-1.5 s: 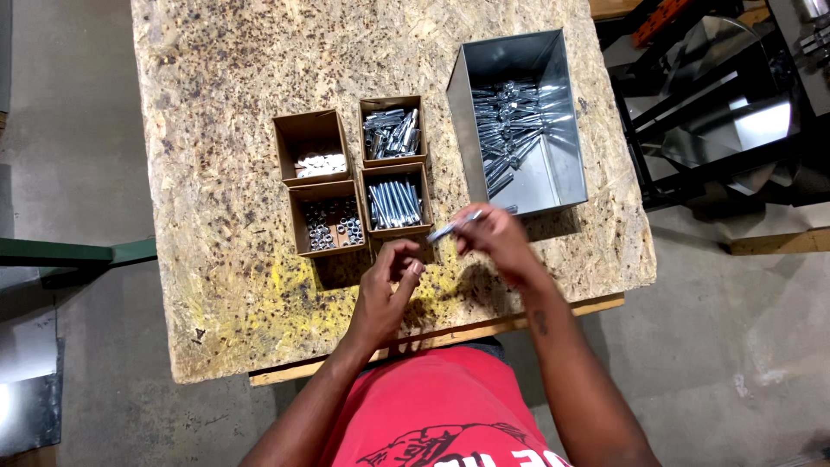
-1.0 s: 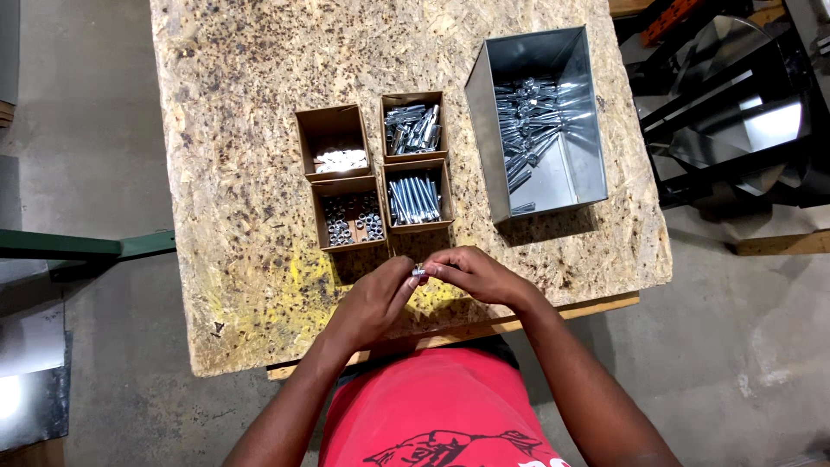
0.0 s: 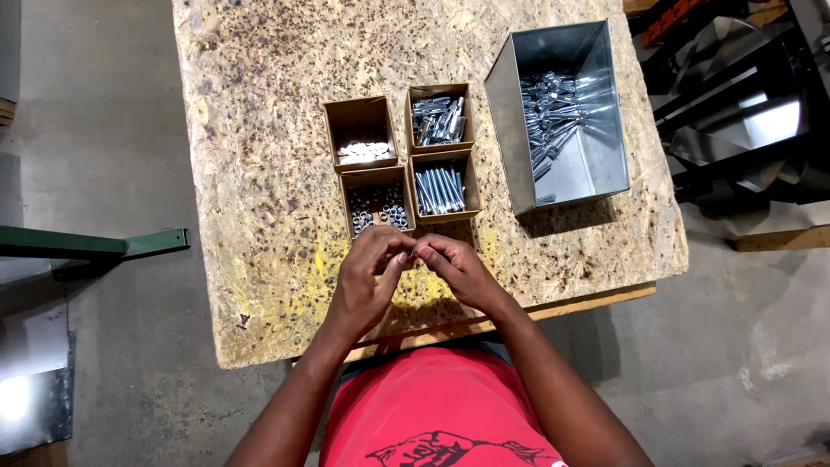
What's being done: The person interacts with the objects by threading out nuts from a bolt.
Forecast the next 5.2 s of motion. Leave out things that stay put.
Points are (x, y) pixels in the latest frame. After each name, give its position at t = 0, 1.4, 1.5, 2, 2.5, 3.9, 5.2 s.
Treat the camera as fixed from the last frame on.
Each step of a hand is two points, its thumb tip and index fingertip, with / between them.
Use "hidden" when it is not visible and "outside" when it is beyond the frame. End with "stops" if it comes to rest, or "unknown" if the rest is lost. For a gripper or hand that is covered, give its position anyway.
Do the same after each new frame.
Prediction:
steel anchor bolt: (418, 253) (469, 275) (477, 277) (482, 273) (449, 268) (436, 232) (482, 248)
metal anchor sleeve: hidden hidden hidden hidden hidden (436, 232) (451, 154)
left hand: (399, 256)/(410, 240) (430, 337)/(444, 311) (432, 341)/(443, 306) (455, 342)/(447, 342) (456, 344)/(456, 334) (414, 251)/(413, 238) (464, 160)/(459, 162)
right hand: (415, 241)/(404, 259) (471, 275)/(459, 277) (480, 278)/(465, 280) (485, 274)/(469, 276) (441, 283)/(439, 264) (413, 234)/(420, 236) (471, 261)/(476, 230)

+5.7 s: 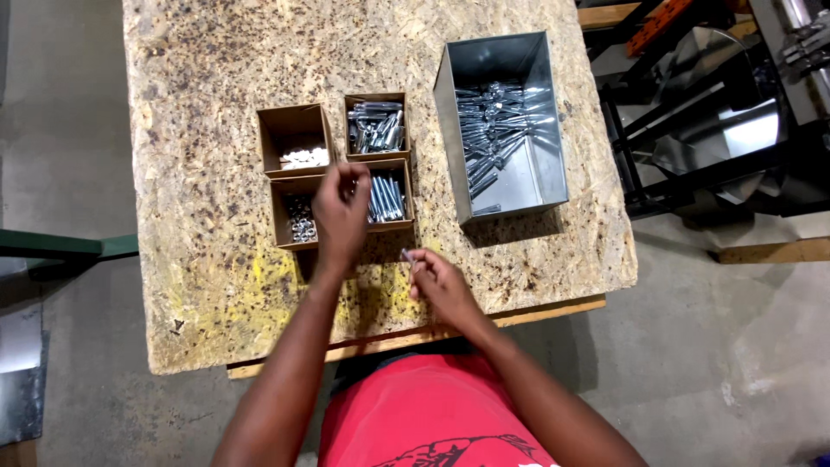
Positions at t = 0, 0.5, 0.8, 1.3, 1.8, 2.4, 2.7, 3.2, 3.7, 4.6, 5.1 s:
steel anchor bolt: (410, 258) (391, 184) hidden hidden hidden hidden hidden hidden hidden hidden hidden
steel anchor bolt: (486, 209) (486, 209) (486, 209) (482, 210) (478, 211) (479, 209) (483, 209) (441, 268) (403, 271) (379, 266) (379, 265)
flat metal washer: hidden hidden hidden hidden hidden hidden hidden hidden (400, 272) (377, 267) (377, 265)
steel hex nut: hidden hidden hidden hidden hidden hidden hidden (437, 268) (395, 272) (373, 268) (373, 266)
left hand: (370, 173)/(368, 172) (380, 272)/(384, 265) (380, 277)/(384, 271) (397, 278)/(401, 274) (415, 278)/(420, 275) (414, 281)/(419, 276) (418, 281)/(423, 276) (435, 266)/(437, 257) (384, 259)/(385, 302) (354, 265)/(357, 255) (368, 272)/(372, 258)
right hand: (420, 271)/(409, 260) (390, 199)/(394, 174) (390, 209)/(390, 183) (488, 179)/(484, 169) (481, 219)/(480, 214) (484, 221)/(484, 219) (492, 214)/(492, 215) (444, 269)/(431, 273) (405, 274)/(408, 285) (382, 264)/(377, 277) (378, 263)/(368, 271)

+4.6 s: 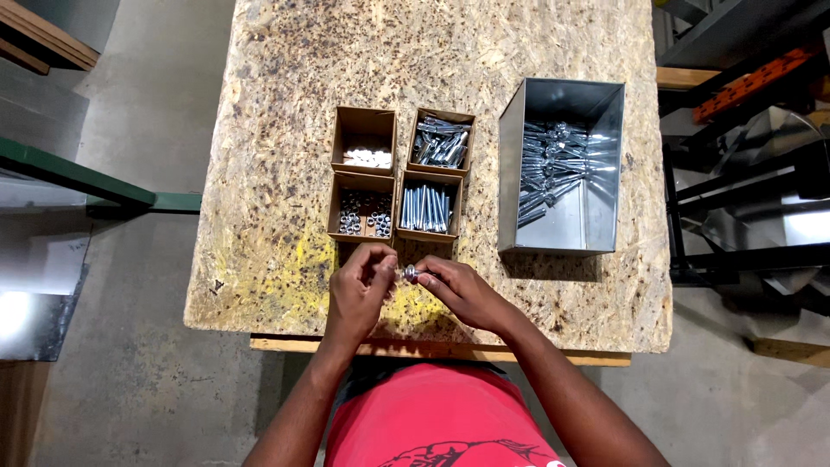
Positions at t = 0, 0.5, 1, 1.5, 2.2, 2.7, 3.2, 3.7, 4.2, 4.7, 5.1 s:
steel anchor bolt: (415, 274) (416, 272) (400, 270) hidden hidden (422, 247) (436, 257) (454, 251) (461, 256) (453, 233) (437, 197)
metal anchor sleeve: hidden hidden hidden hidden hidden (422, 247) (437, 257) (450, 244) (437, 123) hidden hidden
left hand: (392, 267)/(395, 258) (403, 277)/(410, 265) (386, 251)/(392, 282) (393, 270)/(408, 256) (393, 242)/(384, 265) (417, 233)/(408, 208) (406, 209)/(406, 197) (454, 264)/(459, 246) (446, 137)/(449, 126) (413, 201)/(416, 192) (397, 228)/(403, 220)
right hand: (418, 272)/(410, 283) (415, 270)/(403, 276) (401, 276)/(395, 276) (411, 259)/(398, 261) (406, 263)/(397, 264) (429, 251)/(416, 252) (441, 256)/(427, 266) (463, 255)/(446, 246) (464, 262)/(454, 266) (462, 245)/(456, 231) (433, 211)/(439, 195)

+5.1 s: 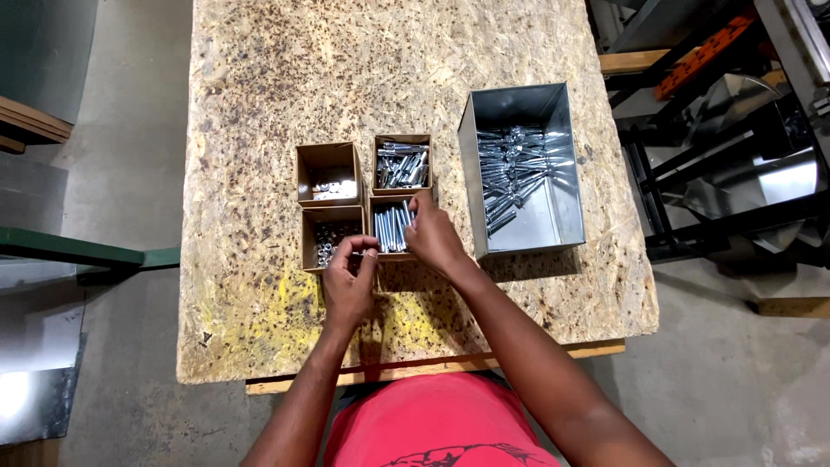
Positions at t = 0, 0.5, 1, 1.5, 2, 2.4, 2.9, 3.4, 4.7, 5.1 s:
steel anchor bolt: hidden hidden (498, 225) (471, 250) (432, 286) (412, 276) (397, 273) hidden (390, 275) (382, 271)
flat metal washer: hidden hidden hidden hidden hidden (411, 275) (396, 274) hidden hidden (379, 270)
left hand: (372, 251)/(377, 242) (388, 269)/(396, 265) (401, 283)/(408, 279) (414, 282)/(422, 278) (433, 294)/(428, 291) (386, 264)/(395, 279) (388, 274)/(389, 262) (377, 274)/(385, 270) (379, 279)/(388, 270) (371, 245)/(358, 253)
right hand: (407, 228)/(410, 211) (402, 246)/(400, 230) (505, 220)/(497, 215) (502, 222)/(504, 211) (432, 286)/(428, 306) (415, 274)/(403, 284) (398, 270)/(388, 281) (389, 275)/(380, 286) (390, 271)/(377, 279) (385, 265)/(371, 273)

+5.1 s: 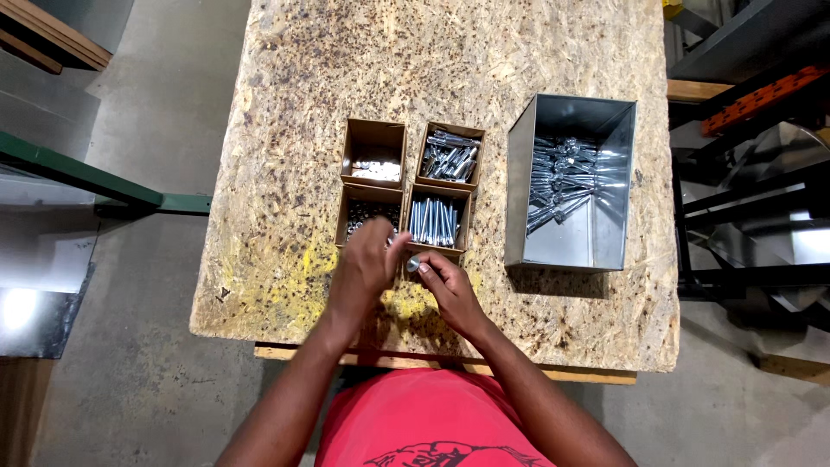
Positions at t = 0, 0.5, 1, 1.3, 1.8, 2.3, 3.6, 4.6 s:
steel anchor bolt: (416, 265) (424, 268) (430, 271) (442, 270) (447, 273) (453, 280) (438, 212) hidden
metal anchor sleeve: hidden hidden (430, 271) (442, 270) (436, 259) (400, 232) hidden hidden
left hand: (410, 236)/(394, 241) (431, 273)/(435, 254) (414, 212)/(413, 196) (435, 200)/(426, 184) (439, 269)/(441, 257) (412, 236)/(408, 229) (398, 264)/(403, 258) (446, 303)/(453, 302)
right hand: (420, 259)/(404, 264) (432, 270)/(417, 255) (436, 267)/(424, 274) (449, 270)/(437, 263) (454, 276)/(448, 266) (457, 283)/(452, 277) (428, 227)/(437, 203) (534, 228)/(529, 229)

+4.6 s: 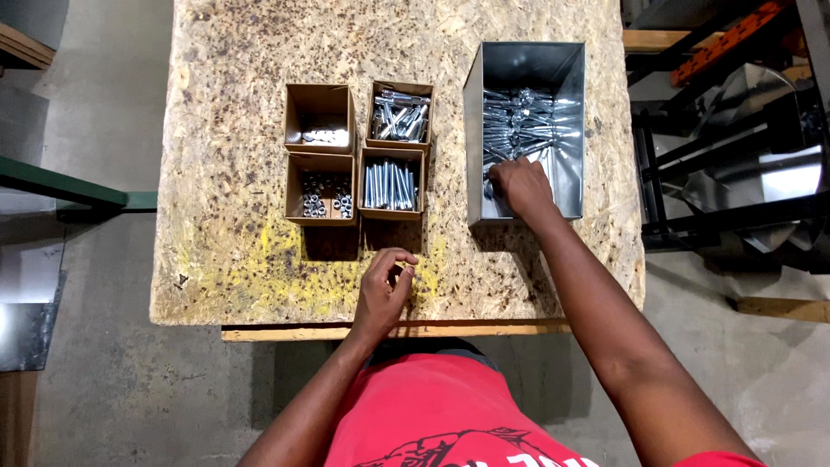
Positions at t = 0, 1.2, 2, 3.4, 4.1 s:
steel anchor bolt: hidden (401, 278) (392, 273) (386, 264) (386, 257)
flat metal washer: hidden (399, 278) (391, 273) (387, 264) hidden
steel hex nut: hidden (396, 278) (388, 273) (380, 265) hidden
left hand: (406, 266)/(413, 264) (387, 270)/(384, 284) (377, 273)/(380, 254) (374, 266)/(385, 256) (383, 243)/(360, 269)
right hand: (497, 187)/(493, 188) (402, 272)/(405, 289) (397, 265)/(389, 280) (388, 269)/(375, 259) (381, 263)/(371, 259)

